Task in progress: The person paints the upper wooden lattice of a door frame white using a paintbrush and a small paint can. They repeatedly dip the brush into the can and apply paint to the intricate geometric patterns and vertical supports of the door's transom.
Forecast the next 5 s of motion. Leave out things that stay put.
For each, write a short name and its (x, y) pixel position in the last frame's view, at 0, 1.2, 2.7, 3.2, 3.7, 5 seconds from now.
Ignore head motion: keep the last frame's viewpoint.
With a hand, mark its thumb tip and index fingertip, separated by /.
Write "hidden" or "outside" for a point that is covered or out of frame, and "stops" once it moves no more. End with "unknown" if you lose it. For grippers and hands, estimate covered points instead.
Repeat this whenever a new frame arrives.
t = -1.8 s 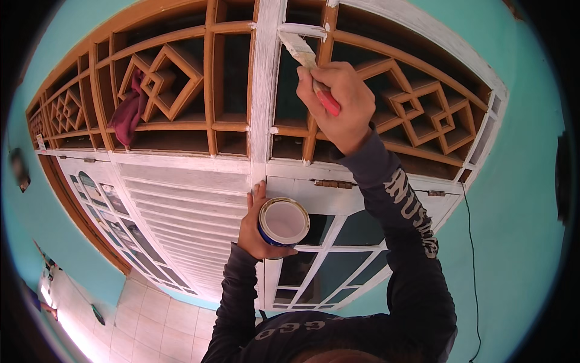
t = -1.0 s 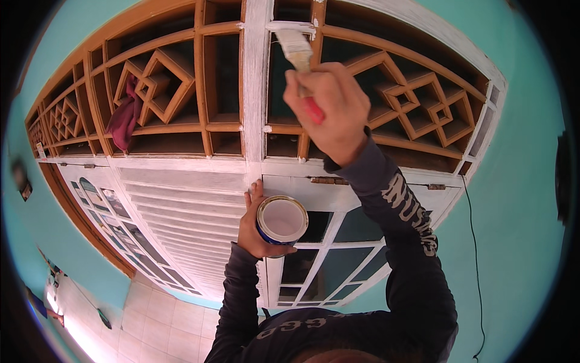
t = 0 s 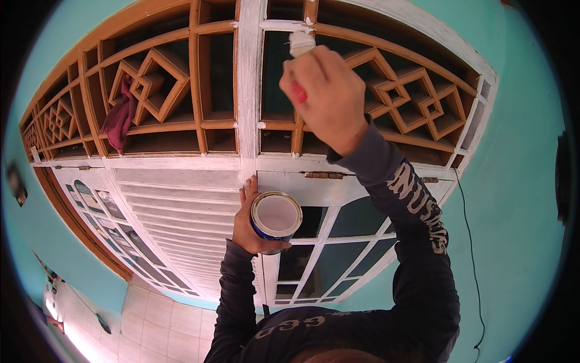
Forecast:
paintbrush with red-tipped handle: (301, 60) (335, 21) (331, 4) (320, 6) outside (363, 15)
right hand: (291, 71)/(301, 69) (341, 8)/(361, 18) outside outside outside (363, 19)/(369, 19)

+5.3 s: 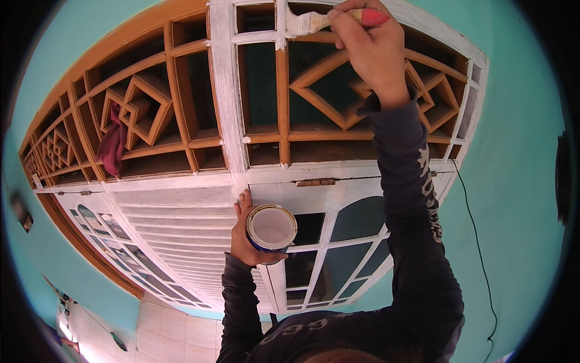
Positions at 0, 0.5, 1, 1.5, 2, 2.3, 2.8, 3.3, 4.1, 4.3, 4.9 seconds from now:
paintbrush with red-tipped handle: (333, 19) (331, 13) (287, 6) (213, 37) (179, 45) (179, 41) (176, 38) (344, 97) (364, 265) (361, 260) (332, 275)
small blue can of white paint: (271, 229) (271, 229) (271, 228) (272, 228) (266, 233) (272, 248) (280, 261) (289, 265) (315, 270) (323, 268) (313, 270)
left hand: (283, 255)/(264, 205) (283, 256)/(266, 207) (284, 254)/(265, 206) (285, 252)/(266, 205) (279, 257)/(257, 202) (288, 274)/(251, 207) (296, 288)/(261, 221) (307, 289)/(272, 243) (322, 290)/(303, 249) (328, 284)/(311, 246) (316, 277)/(301, 251)
right hand: (339, 7)/(341, 11) (337, 1)/(341, 5) outside (225, 38)/(229, 23) (195, 42)/(204, 33) (191, 40)/(203, 30) (189, 41)/(199, 29) (346, 112)/(340, 90) (375, 270)/(378, 257) (366, 269)/(366, 257) (328, 280)/(327, 272)

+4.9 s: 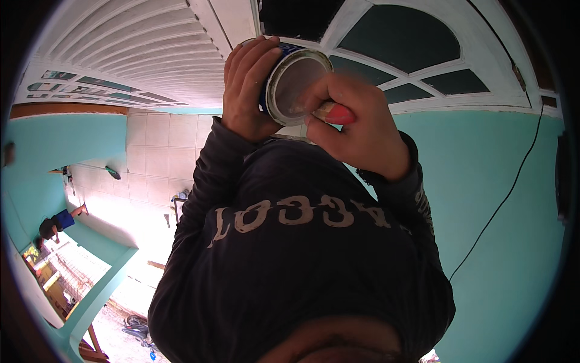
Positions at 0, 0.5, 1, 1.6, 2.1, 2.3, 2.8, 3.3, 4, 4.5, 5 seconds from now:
paintbrush with red-tipped handle: (324, 110) (312, 90) (311, 75) (319, 71) (331, 70) (335, 78) (364, 65) (352, 58) (355, 73) stops
small blue can of white paint: (295, 85) (279, 88) (271, 88) (285, 87) (290, 81) (294, 79) (286, 69) (280, 66) (276, 70) (288, 72) (293, 66)
left hand: (298, 97)/(279, 47) (288, 101)/(256, 52) (283, 107)/(247, 53) (287, 110)/(270, 53) (290, 106)/(272, 46) (293, 107)/(274, 43) (289, 98)/(266, 37) (285, 94)/(258, 35) (282, 98)/(256, 40) (293, 101)/(265, 40) (300, 97)/(274, 33)
right hand: (313, 115)/(317, 101) (298, 102)/(300, 88) (305, 76)/(313, 65) (315, 63)/(325, 57) (322, 69)/(333, 61) (332, 88)/(338, 75) (379, 73)/(383, 65) (363, 55)/(366, 47) (379, 86)/(376, 82) (366, 90)/(371, 81) (355, 89)/(367, 78)

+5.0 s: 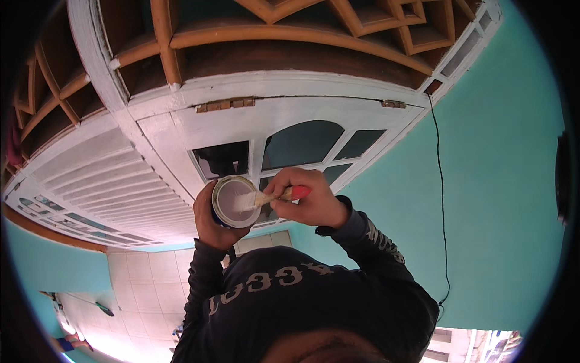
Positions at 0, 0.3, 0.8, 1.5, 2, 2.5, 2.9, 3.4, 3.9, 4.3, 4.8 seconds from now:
paintbrush with red-tipped handle: (272, 196) (284, 195) (275, 184) (264, 182) (255, 200) (256, 199) (270, 200) (278, 185) (281, 201) (275, 216) (284, 210)
small blue can of white paint: (236, 201) (234, 201) (229, 204) (224, 210) (218, 212) (222, 208) (216, 211) (224, 206) (229, 208) (236, 208) (234, 208)
left hand: (249, 221)/(215, 183) (247, 219)/(213, 182) (240, 222)/(207, 185) (236, 225)/(199, 193) (236, 228)/(192, 198) (243, 225)/(195, 191) (237, 229)/(192, 194) (239, 223)/(201, 187) (244, 225)/(208, 188) (251, 229)/(214, 188) (247, 225)/(215, 187)
right hand: (275, 206)/(279, 196) (291, 199)/(297, 192) (280, 169)/(283, 172) (267, 162)/(272, 160) (266, 203)/(264, 193) (271, 204)/(269, 194) (286, 204)/(288, 193) (282, 174)/(288, 169) (294, 206)/(298, 197) (299, 219)/(298, 224) (295, 215)/(295, 212)

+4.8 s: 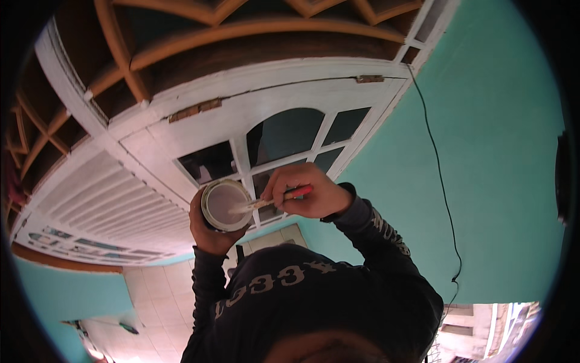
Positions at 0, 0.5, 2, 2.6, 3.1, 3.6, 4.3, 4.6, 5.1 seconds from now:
paintbrush with red-tipped handle: (269, 201) (282, 190) (150, 121) (102, 67) (73, 26) (74, 10) hidden hidden hidden
small blue can of white paint: (227, 206) (231, 195) (187, 204) (206, 220) (205, 228) stops
left hand: (243, 221)/(205, 187) (252, 217)/(219, 178) (216, 220)/(165, 190) (231, 238)/(190, 206) (230, 245)/(187, 214) stops
right hand: (282, 204)/(280, 202) (288, 196)/(292, 188) (160, 139)/(172, 120) (105, 73)/(127, 49) (69, 25)/(85, 11) unknown

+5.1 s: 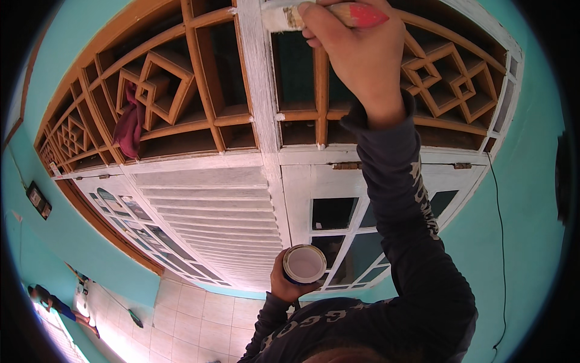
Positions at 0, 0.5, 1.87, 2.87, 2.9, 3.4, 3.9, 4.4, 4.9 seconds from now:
paintbrush with red-tipped handle: (319, 15) (318, 29) (315, 105) (329, 85) (323, 93) (309, 68) (305, 44) (297, 45) (329, 82)
right hand: (305, 8)/(324, 13) (309, 17)/(327, 25) (307, 108)/(323, 111) (313, 84)/(325, 81) (309, 92)/(321, 86) (294, 62)/(305, 64) (292, 29)/(306, 33) (291, 28)/(303, 33) (315, 74)/(329, 77)

